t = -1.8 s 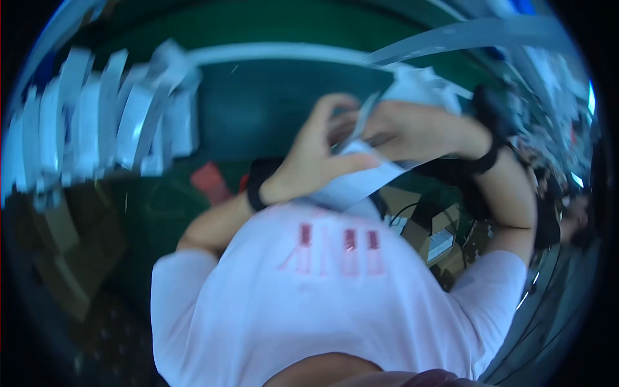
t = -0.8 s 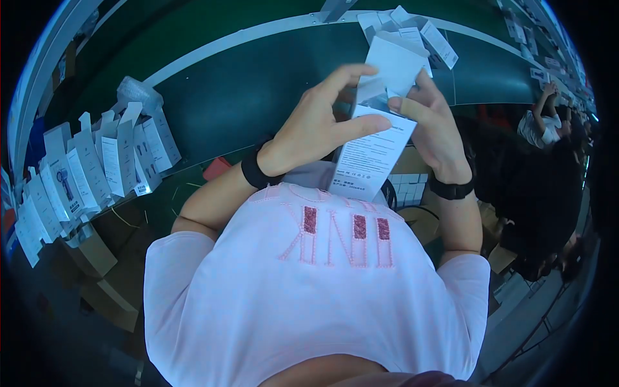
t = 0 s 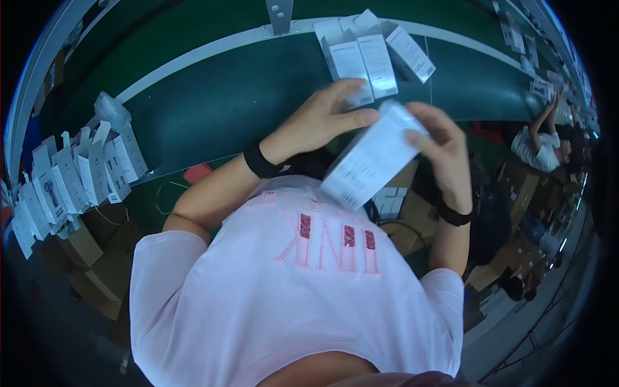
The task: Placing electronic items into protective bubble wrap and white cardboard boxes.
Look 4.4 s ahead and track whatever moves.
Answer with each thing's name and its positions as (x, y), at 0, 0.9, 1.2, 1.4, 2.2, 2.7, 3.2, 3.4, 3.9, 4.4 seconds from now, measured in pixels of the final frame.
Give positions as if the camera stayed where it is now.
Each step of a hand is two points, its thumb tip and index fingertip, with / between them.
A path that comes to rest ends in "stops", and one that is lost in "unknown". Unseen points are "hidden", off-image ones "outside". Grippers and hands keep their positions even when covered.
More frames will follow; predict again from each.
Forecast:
white cardboard product box: (373, 157) (447, 63) (447, 63) (447, 63) hidden hidden hidden hidden hidden hidden
white cardboard product box: (349, 70) (319, 92) (281, 125) (227, 116) (185, 131) hidden hidden hidden hidden (193, 128)
bubble-wrapped light blue handheld fan: (112, 111) (112, 111) (112, 111) (112, 111) (105, 108) (84, 133) (69, 181) (77, 175) (107, 165) (154, 58)
left hand: (369, 118)/(353, 79) (325, 94)/(300, 78) (258, 104)/(272, 101) (197, 99)/(226, 103) (185, 139)/(168, 126) (118, 153)/(124, 114) (122, 162)/(79, 172) (130, 160)/(84, 175) (148, 176)/(106, 173) (173, 103)/(177, 108)
right hand: (418, 132)/(422, 103) (370, 94)/(369, 88) (296, 111)/(304, 111) (244, 59)/(255, 61) (121, 101)/(128, 81) (108, 135)/(99, 86) (89, 184)/(76, 130) (98, 161)/(90, 106) (114, 152)/(151, 30) (177, 4)/(180, 1)

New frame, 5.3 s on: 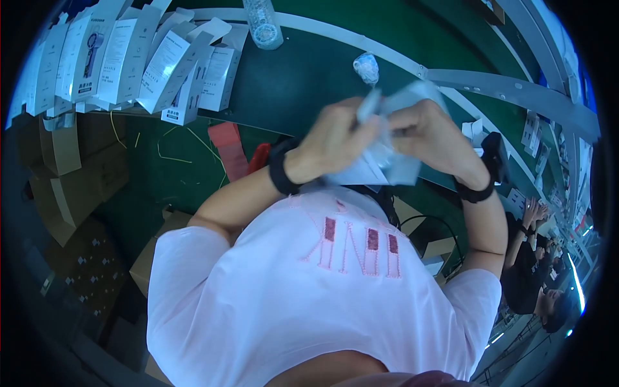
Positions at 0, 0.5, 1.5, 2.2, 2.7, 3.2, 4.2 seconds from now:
white cardboard product box: (372, 163) (306, 129) (430, 206) (471, 218) (484, 220) (483, 216) (513, 176)
white cardboard product box: (478, 162) (478, 162) (478, 162) (478, 162) (478, 162) (478, 162) (423, 150)
bubble-wrapped light blue handheld fan: (399, 124) (319, 78) hidden hidden hidden hidden hidden
small white accessory packet: (366, 68) (392, 52) hidden hidden hidden hidden hidden
left hand: (372, 120)/(366, 110) (293, 66)/(314, 83) (418, 204)/(436, 146) (458, 204)/(464, 186) (476, 210)/(486, 178) (490, 194)/(483, 175) (438, 140)/(433, 141)
right hand: (395, 131)/(389, 122) (399, 56)/(394, 49) (423, 217)/(428, 199) (485, 216)/(488, 185) (493, 208)/(491, 191) (489, 208)/(494, 190) (469, 144)/(461, 148)

